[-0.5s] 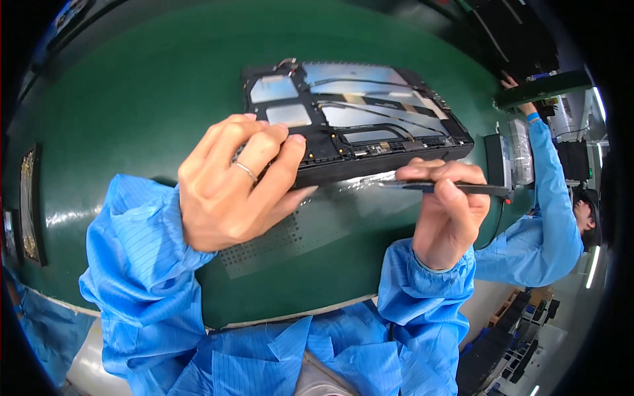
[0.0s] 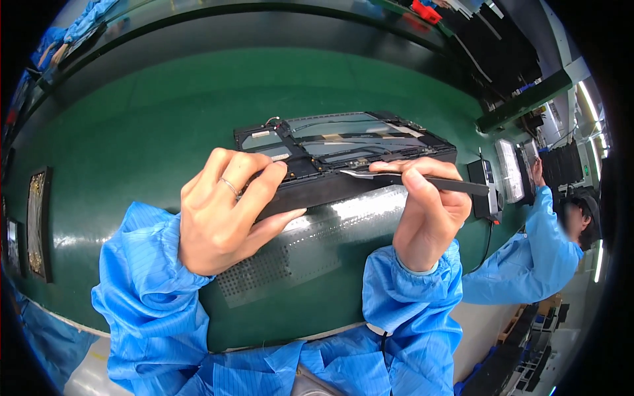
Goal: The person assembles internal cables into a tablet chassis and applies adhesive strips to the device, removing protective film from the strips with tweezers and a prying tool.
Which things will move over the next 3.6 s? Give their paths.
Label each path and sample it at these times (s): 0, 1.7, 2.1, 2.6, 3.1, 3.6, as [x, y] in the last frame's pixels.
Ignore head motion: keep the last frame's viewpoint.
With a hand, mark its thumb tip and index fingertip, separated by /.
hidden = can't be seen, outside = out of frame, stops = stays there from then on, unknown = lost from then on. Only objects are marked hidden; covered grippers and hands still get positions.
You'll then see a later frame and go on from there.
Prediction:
black tablet chassis: [342, 158] [343, 154] [354, 154] [299, 80] [213, 39] [215, 38]
black tweezers: [416, 181] [397, 233] [413, 216] [440, 219] [415, 208] [402, 204]
left hand: [276, 209]/[276, 168] [276, 209]/[280, 166] [278, 204]/[285, 164] [207, 116]/[215, 101] [233, 72]/[217, 56] [207, 112]/[198, 103]
right hand: [411, 177]/[408, 168] [367, 219]/[392, 209] [381, 208]/[398, 195] [417, 205]/[425, 200] [393, 200]/[400, 194] [380, 198]/[381, 188]

